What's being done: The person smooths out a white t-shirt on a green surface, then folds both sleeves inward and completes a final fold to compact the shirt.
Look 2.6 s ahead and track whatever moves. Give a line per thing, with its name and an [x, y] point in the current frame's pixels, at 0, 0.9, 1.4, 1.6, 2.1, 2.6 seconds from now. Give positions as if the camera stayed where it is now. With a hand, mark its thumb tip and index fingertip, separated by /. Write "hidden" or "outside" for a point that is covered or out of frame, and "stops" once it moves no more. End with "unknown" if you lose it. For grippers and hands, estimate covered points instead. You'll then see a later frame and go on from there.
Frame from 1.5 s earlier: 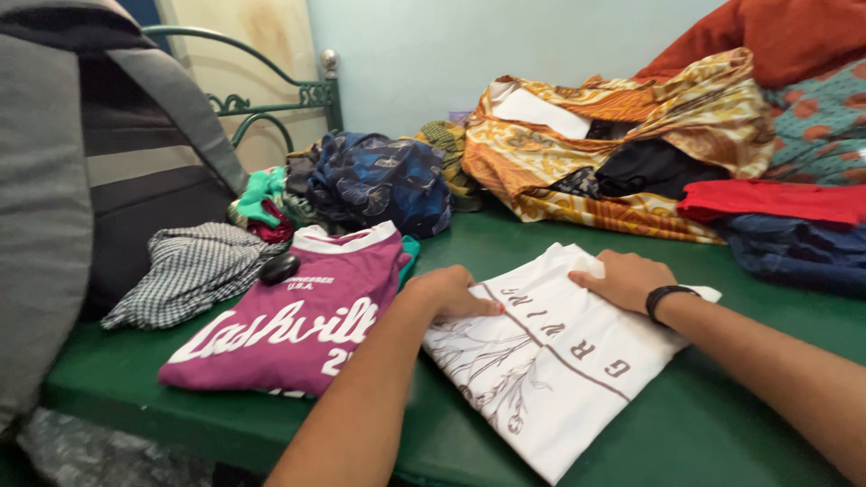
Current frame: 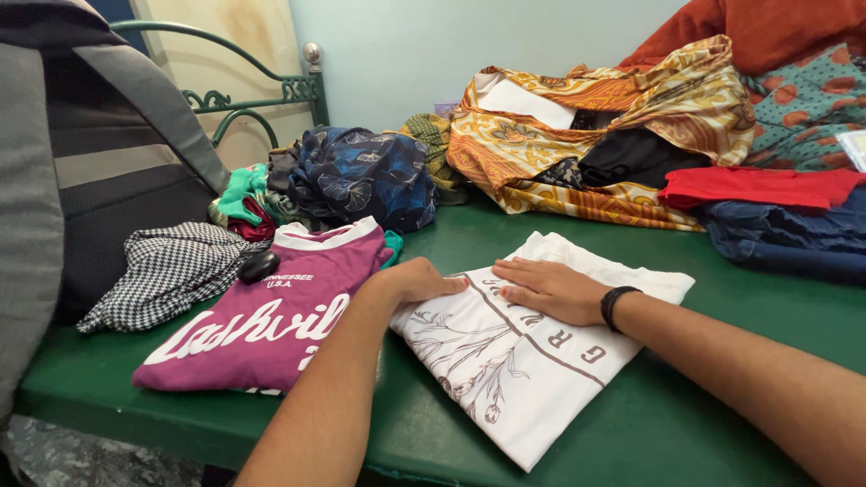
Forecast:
white printed t-shirt: [534, 345] [533, 303] [492, 219] [453, 153] [659, 309] [651, 317]
left hand: [464, 288]/[431, 292] [445, 262]/[447, 278] [378, 201]/[408, 215] [347, 197]/[368, 204] [383, 201]/[385, 206] [387, 230]/[379, 227]
right hand: [508, 295]/[495, 269] [429, 380]/[442, 292] [465, 172]/[473, 165] [495, 95]/[485, 56] [769, 293]/[758, 314] [746, 300]/[756, 283]

